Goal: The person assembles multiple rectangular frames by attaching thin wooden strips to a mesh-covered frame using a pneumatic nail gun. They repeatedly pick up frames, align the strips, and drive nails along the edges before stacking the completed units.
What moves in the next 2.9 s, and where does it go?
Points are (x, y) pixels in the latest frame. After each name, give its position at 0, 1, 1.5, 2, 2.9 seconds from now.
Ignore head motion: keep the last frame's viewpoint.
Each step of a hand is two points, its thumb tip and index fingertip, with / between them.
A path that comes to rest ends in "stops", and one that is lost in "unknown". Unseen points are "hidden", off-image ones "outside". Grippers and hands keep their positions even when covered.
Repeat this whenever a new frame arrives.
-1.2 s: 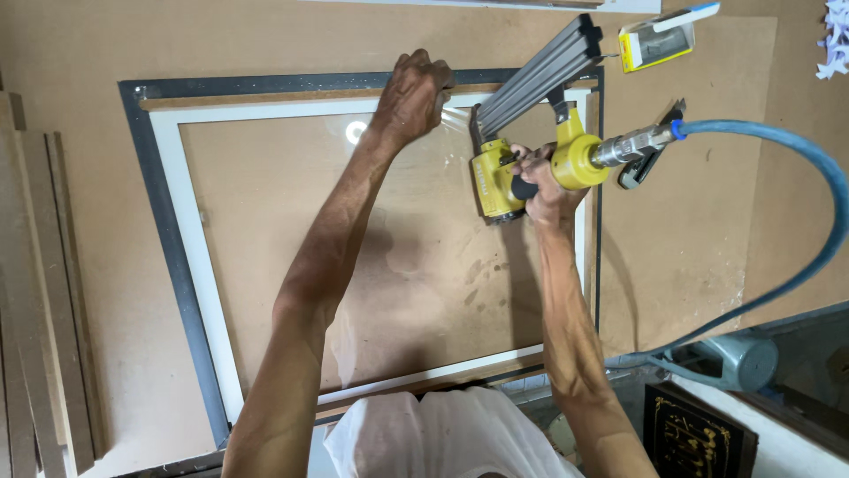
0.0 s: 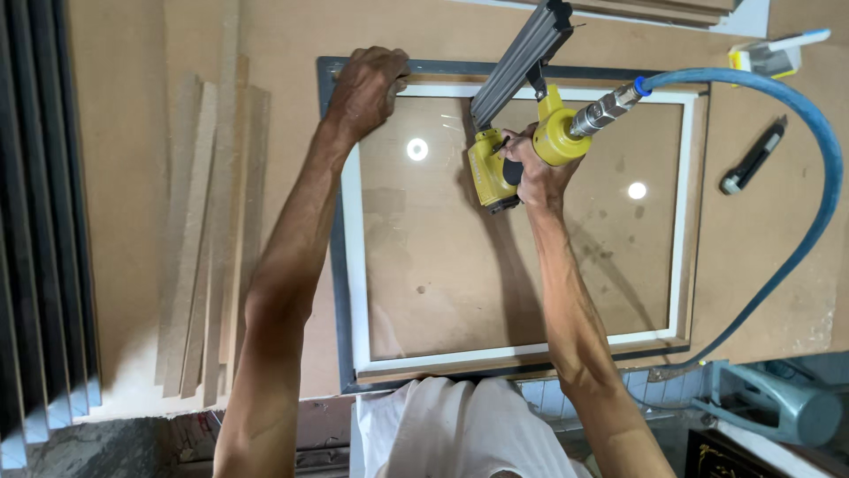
yellow pneumatic nail gun: (517, 139) (493, 146) (485, 114) (478, 113) (465, 110)
thin wooden strip: (249, 239) (249, 239) (246, 216) (276, 244) (347, 209)
left hand: (399, 79)/(407, 68) (390, 87)/(402, 66) (257, 228)/(248, 217) (279, 236)/(263, 218) (347, 220)/(341, 212)
right hand: (519, 140)/(526, 132) (500, 149)/(512, 136) (490, 90)/(508, 67) unknown

